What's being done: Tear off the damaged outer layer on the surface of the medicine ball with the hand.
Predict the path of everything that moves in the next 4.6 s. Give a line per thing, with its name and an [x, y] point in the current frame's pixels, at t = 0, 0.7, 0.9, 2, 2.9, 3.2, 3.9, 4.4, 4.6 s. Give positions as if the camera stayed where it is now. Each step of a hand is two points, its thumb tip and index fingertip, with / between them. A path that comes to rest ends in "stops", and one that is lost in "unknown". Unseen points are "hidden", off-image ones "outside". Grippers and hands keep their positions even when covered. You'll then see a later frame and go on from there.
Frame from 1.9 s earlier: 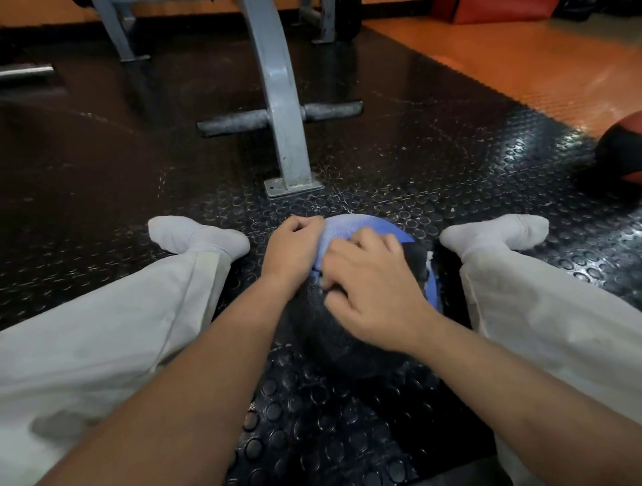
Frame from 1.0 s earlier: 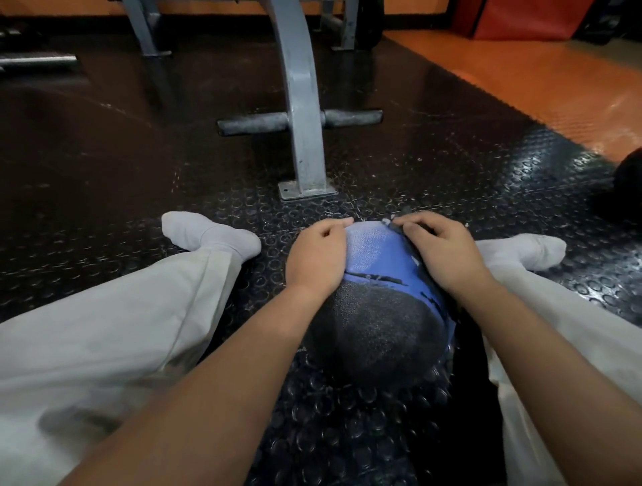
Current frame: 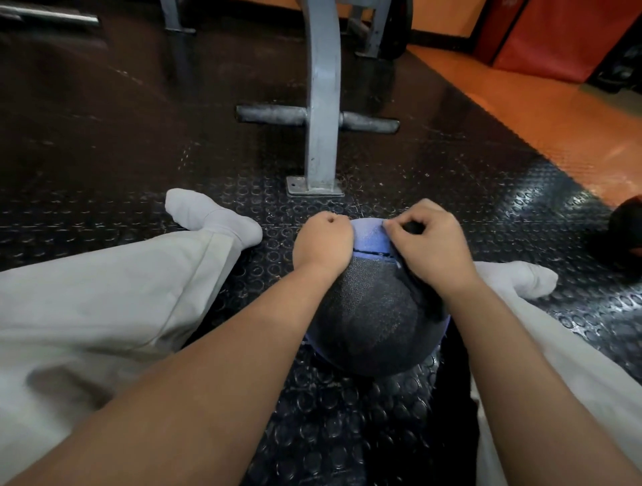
blue and black medicine ball: [375, 298] [368, 297] [374, 296] [381, 299] [367, 300] [383, 300] [391, 311] [400, 310] [397, 316]
dark gray cloth: [415, 259] [373, 265] [404, 253] [431, 262] [385, 252] [433, 257] [454, 275] [435, 280] [412, 276]
left hand: [338, 217]/[352, 226] [323, 225]/[328, 212] [315, 229]/[322, 216] [330, 229]/[345, 217] [309, 231]/[328, 223] [321, 231]/[336, 219] [337, 237]/[352, 223] [344, 241]/[362, 227] [342, 244]/[365, 230]
right hand: [387, 220]/[389, 232] [337, 266]/[339, 271] [356, 215]/[361, 224] [385, 217]/[381, 217] [328, 257]/[318, 259] [395, 215]/[384, 217] [407, 224]/[402, 229] [413, 224]/[400, 221] [378, 262]/[378, 269]

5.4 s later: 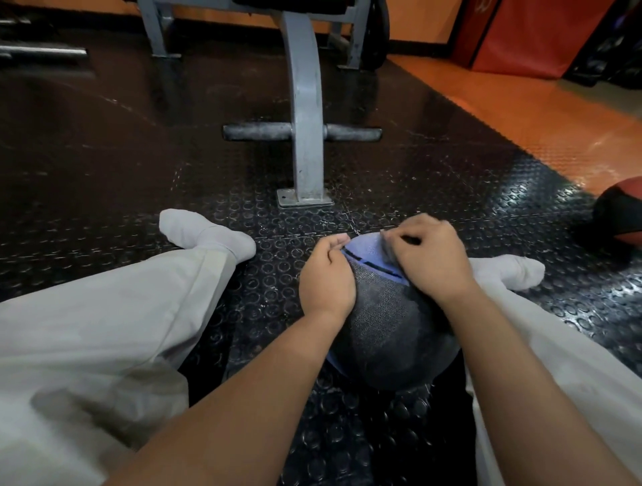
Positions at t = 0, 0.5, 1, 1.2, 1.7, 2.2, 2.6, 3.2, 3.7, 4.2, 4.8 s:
blue and black medicine ball: [389, 311] [392, 313] [389, 313] [382, 315] [341, 324] [343, 322] [330, 331] [346, 354] [348, 350] [358, 343] [369, 348]
dark gray cloth: [406, 263] [450, 280] [447, 284] [434, 288] [404, 303] [395, 296] [345, 293] [351, 326] [363, 308] [367, 293] [371, 299]
left hand: [331, 246]/[349, 232] [331, 251]/[351, 235] [328, 249]/[349, 236] [322, 249]/[344, 239] [290, 249]/[292, 254] [290, 257]/[287, 265] [280, 269]/[285, 269] [293, 291]/[285, 269] [320, 281]/[291, 269] [376, 326]/[297, 254] [394, 335]/[323, 257]
right hand: [382, 231]/[373, 244] [417, 235]/[408, 234] [412, 233]/[399, 227] [424, 244]/[407, 236] [396, 263]/[379, 256] [377, 247]/[366, 259] [330, 262]/[324, 257] [324, 305]/[317, 307] [353, 281]/[332, 274] [355, 275]/[352, 269] [350, 287]/[350, 289]

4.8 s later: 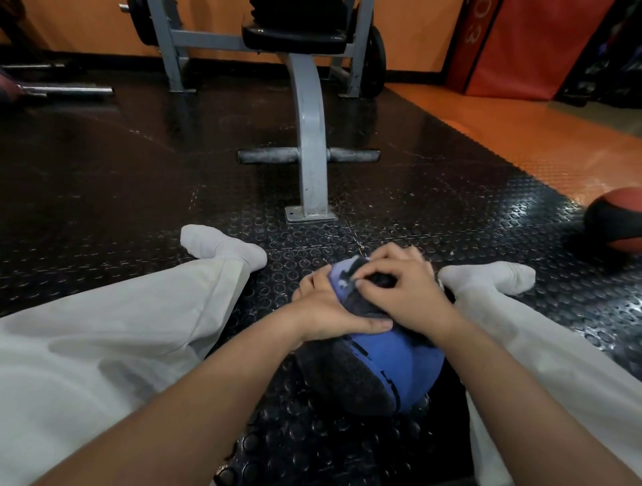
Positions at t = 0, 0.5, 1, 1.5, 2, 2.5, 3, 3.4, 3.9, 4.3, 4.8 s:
blue and black medicine ball: [369, 337] [376, 335] [375, 338] [375, 339] [372, 337] [375, 333] [372, 340] [371, 334] [368, 334] [340, 342] [368, 342]
dark gray cloth: [369, 291] [381, 282] [374, 297] [370, 306] [368, 305] [377, 289] [400, 272] [415, 297] [436, 314] [355, 304] [396, 306]
left hand: [390, 322]/[328, 260] [393, 321]/[323, 263] [394, 323]/[325, 267] [391, 329]/[329, 270] [379, 322]/[321, 264] [378, 319]/[318, 265] [387, 324]/[342, 273] [384, 314]/[319, 265] [364, 321]/[311, 272] [332, 298]/[290, 270] [370, 312]/[309, 267]
right hand: [351, 281]/[351, 282] [364, 261]/[361, 264] [346, 273]/[344, 276] [343, 285]/[337, 290] [342, 287]/[335, 295] [359, 267]/[350, 270] [327, 256]/[321, 263] [395, 266]/[388, 266] [422, 285]/[422, 289] [331, 287]/[337, 291] [369, 271]/[384, 287]

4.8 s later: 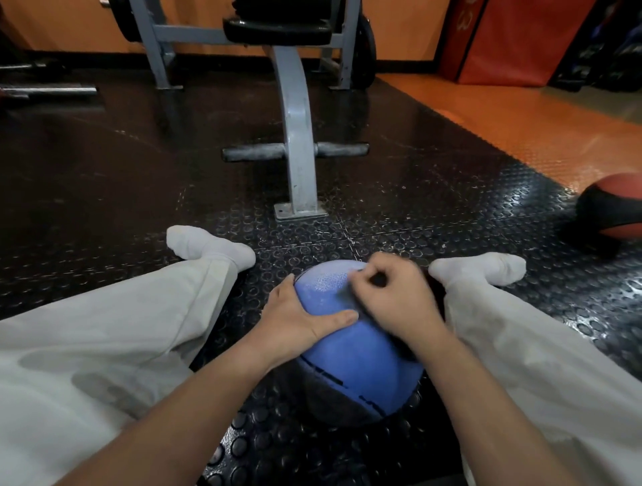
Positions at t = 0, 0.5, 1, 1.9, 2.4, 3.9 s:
blue and black medicine ball: [353, 343] [364, 344] [368, 344] [358, 337] [357, 335] [366, 334]
dark gray cloth: [379, 306] [423, 305] [425, 309] [384, 311] [382, 299] [431, 300]
left hand: [354, 312]/[293, 268] [382, 319]/[308, 265] [386, 318]/[307, 265] [371, 317]/[309, 263] [370, 312]/[312, 262] [372, 316]/[314, 264]
right hand: [352, 270]/[366, 287] [399, 270]/[409, 286] [402, 275]/[409, 286] [348, 285]/[345, 287] [354, 272]/[344, 271] [411, 275]/[405, 272]

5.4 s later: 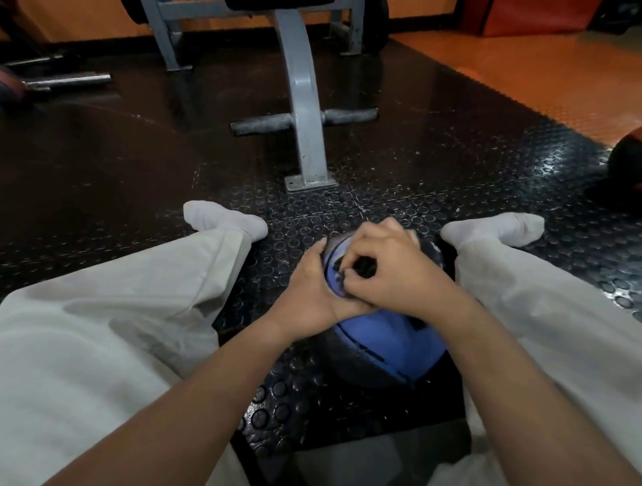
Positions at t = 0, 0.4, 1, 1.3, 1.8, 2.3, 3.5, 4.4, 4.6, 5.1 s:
blue and black medicine ball: [379, 319] [406, 303] [381, 308] stops
dark gray cloth: [369, 271] [464, 267] [430, 264] [399, 262] [441, 269] [372, 250] [350, 248] [388, 238] [389, 236] [404, 235]
left hand: [385, 310]/[326, 235] [444, 290]/[380, 220] [384, 299]/[350, 227] [391, 305]/[348, 230] [390, 304]/[345, 231] [392, 311]/[344, 234] [383, 301]/[367, 237] [377, 306]/[338, 232] [384, 302]/[341, 229] [383, 305]/[337, 233]
right hand: [340, 269]/[342, 272] [444, 223]/[462, 240] [407, 230]/[424, 245] [374, 229]/[394, 240] [416, 232]/[426, 247] [347, 242]/[369, 218] [338, 243]/[346, 215] [363, 220]/[365, 211] [371, 221]/[373, 208] [382, 225]/[381, 242]

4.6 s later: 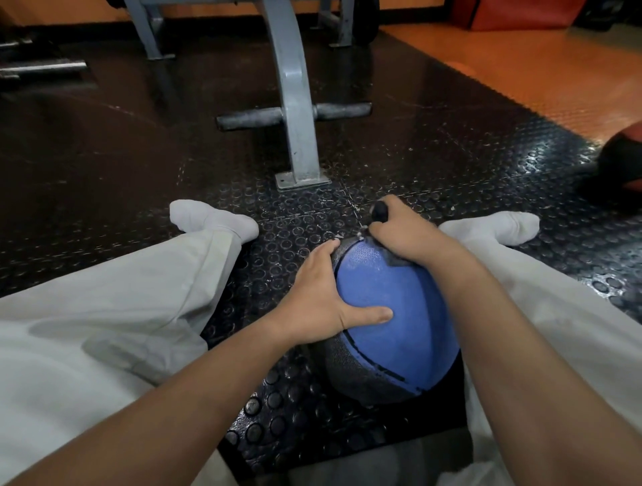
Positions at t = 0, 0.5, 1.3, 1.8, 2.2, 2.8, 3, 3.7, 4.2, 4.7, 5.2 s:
blue and black medicine ball: [381, 319] [383, 320] [385, 320] [358, 318] [330, 323] [332, 318] [336, 313] [340, 281] [338, 276] [330, 280] [339, 287]
dark gray cloth: [388, 240] [404, 240] [399, 251] [434, 294] [405, 289] [309, 266] [297, 263] [362, 222] [348, 217] [310, 222] [304, 224]
left hand: [386, 313]/[338, 234] [385, 316]/[334, 238] [389, 318]/[342, 240] [294, 256]/[315, 264] [258, 286]/[283, 293] [261, 237]/[286, 241] [271, 253]/[278, 237] [270, 214]/[288, 217] [272, 215]/[287, 208] [280, 219]/[301, 226] [286, 230]/[303, 235]
right hand: [369, 225]/[371, 210] [381, 229]/[380, 247] [363, 234]/[368, 236] [417, 269]/[396, 280] [390, 257]/[377, 280] [297, 257]/[321, 231] [283, 264]/[295, 235] [357, 204]/[360, 217] [339, 205]/[340, 220] [298, 206]/[310, 208] [298, 222]/[303, 221]

